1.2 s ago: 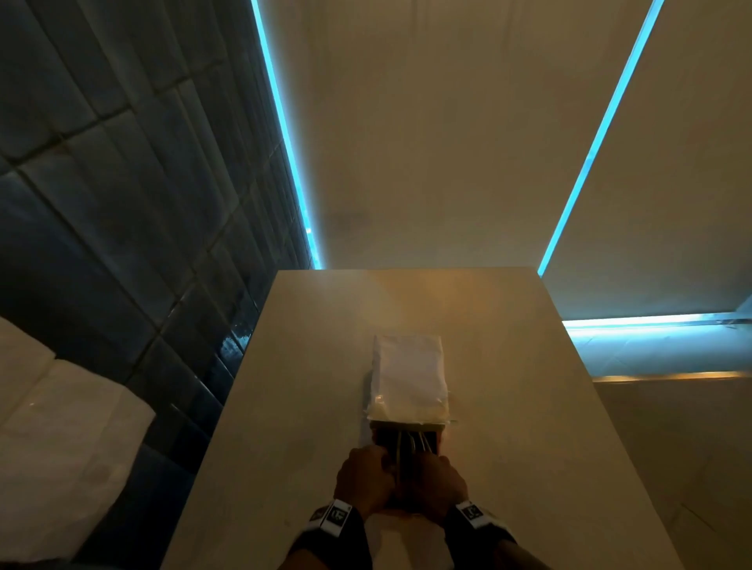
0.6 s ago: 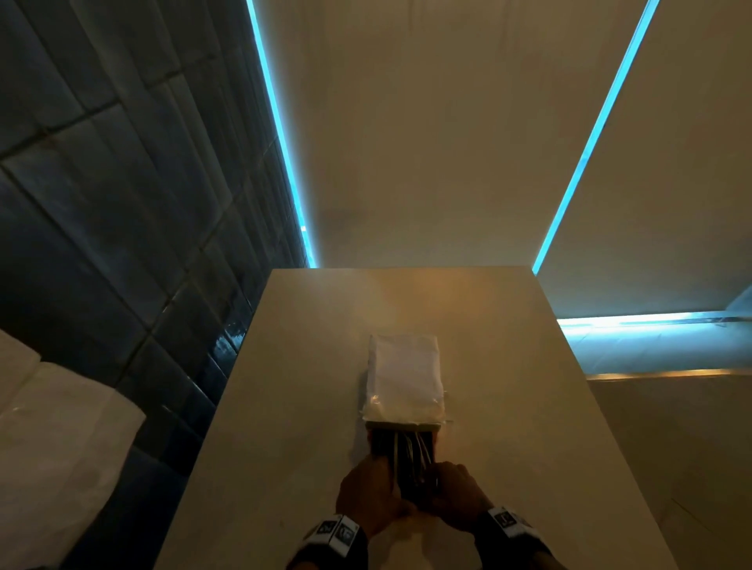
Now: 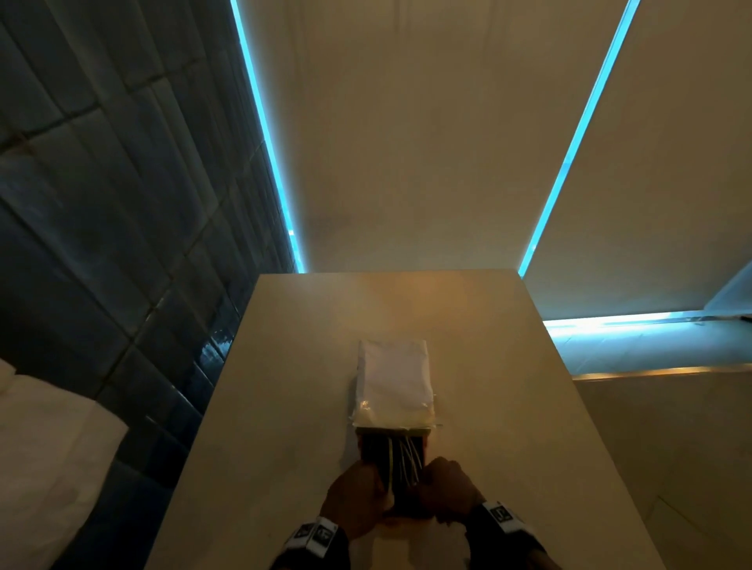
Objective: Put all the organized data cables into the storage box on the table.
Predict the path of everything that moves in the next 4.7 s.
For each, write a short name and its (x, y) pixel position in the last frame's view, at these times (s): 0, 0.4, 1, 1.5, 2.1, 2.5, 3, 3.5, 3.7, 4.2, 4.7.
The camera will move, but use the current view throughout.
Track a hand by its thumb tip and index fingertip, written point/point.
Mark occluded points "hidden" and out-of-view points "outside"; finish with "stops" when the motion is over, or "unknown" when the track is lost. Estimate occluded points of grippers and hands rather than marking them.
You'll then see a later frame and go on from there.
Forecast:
brown storage box drawer: (394, 477) (394, 477) (394, 477) (393, 471) (390, 467) (393, 459) (393, 458) (393, 456) (392, 452) (393, 449) (392, 440)
bundle of dark data cables: (399, 467) (399, 470) (392, 470) (393, 463) (394, 458) (394, 446) (394, 446) (394, 446) (394, 446) (394, 446) hidden
left hand: (387, 494)/(380, 485) (393, 485)/(382, 480) (398, 492)/(367, 475) (394, 482)/(376, 461) (389, 478)/(374, 472) (385, 461)/(377, 466) (389, 476)/(380, 470) (384, 471)/(387, 469) (374, 462)/(371, 454) (367, 458)/(359, 436) (373, 437)/(363, 421)
right hand: (402, 485)/(421, 493) (401, 470)/(415, 485) (391, 447)/(403, 457) (407, 455)/(413, 470) (404, 460)/(420, 481) (409, 472)/(416, 467) (407, 458)/(409, 467) (403, 478)/(391, 474) (416, 466)/(427, 447) (412, 461)/(418, 428) (413, 439)/(418, 423)

